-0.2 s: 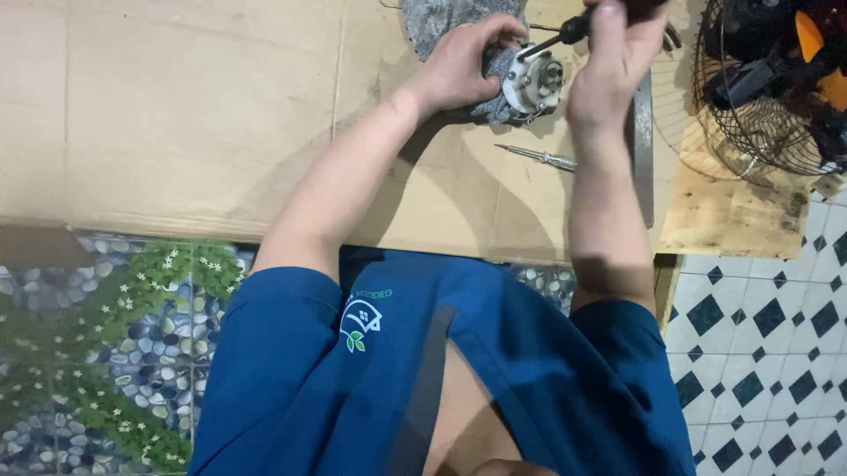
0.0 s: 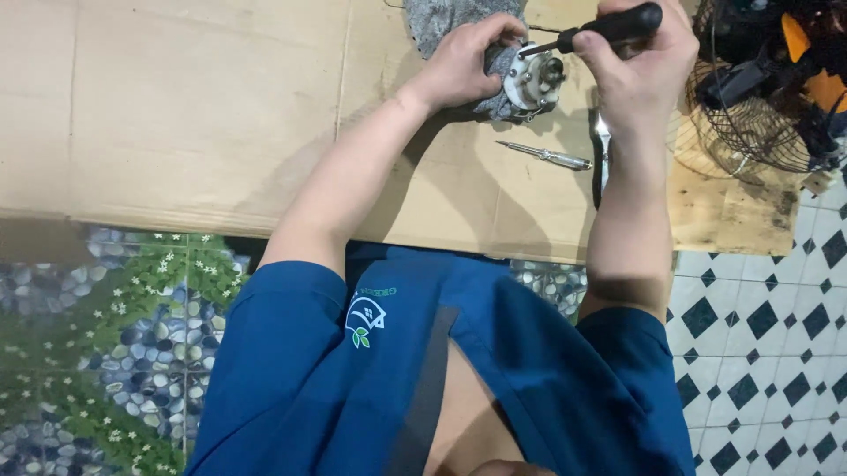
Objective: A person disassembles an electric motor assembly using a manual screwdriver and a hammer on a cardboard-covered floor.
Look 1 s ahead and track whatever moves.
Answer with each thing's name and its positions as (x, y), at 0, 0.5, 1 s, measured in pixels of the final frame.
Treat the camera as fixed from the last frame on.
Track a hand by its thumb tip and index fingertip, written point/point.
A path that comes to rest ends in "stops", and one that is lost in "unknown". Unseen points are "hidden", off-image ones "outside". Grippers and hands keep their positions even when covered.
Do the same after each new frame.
black-handled screwdriver: (594, 33) (587, 62) (577, 56)
right hand: (582, 35)/(605, 15) (562, 61)/(583, 46) (546, 53)/(571, 40)

